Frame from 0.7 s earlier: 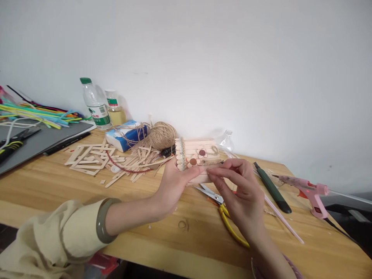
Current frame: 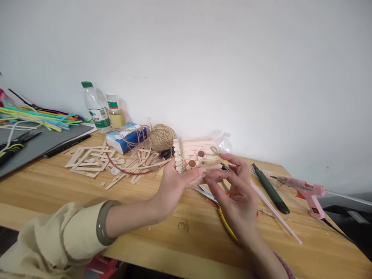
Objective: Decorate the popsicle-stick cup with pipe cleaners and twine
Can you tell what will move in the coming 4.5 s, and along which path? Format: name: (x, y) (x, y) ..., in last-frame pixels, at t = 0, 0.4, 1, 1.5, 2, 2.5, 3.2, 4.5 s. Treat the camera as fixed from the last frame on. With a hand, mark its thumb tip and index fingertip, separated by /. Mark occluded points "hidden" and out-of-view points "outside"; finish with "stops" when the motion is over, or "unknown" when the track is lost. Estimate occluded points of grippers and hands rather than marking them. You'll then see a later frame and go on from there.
left hand: (206, 167)/(201, 148) (206, 169)/(203, 152) (205, 168)/(202, 156) (207, 173)/(203, 156) (207, 172)/(202, 158) (208, 172)/(204, 159) (207, 170)/(201, 149) (193, 158)/(200, 159)
right hand: (208, 178)/(207, 178) (206, 178)/(210, 175) (208, 178)/(208, 178) (209, 177)/(210, 178) (209, 179)/(210, 183) (212, 180)/(215, 179) (212, 179)/(209, 179) (212, 174)/(210, 178)

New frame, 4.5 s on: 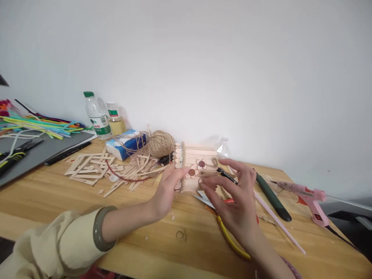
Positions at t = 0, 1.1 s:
decorated popsicle-stick cup: (196, 166) (194, 146)
left hand: (188, 166)/(195, 166) (189, 152)/(186, 151)
right hand: (208, 181)/(206, 185) (204, 167)/(201, 169)

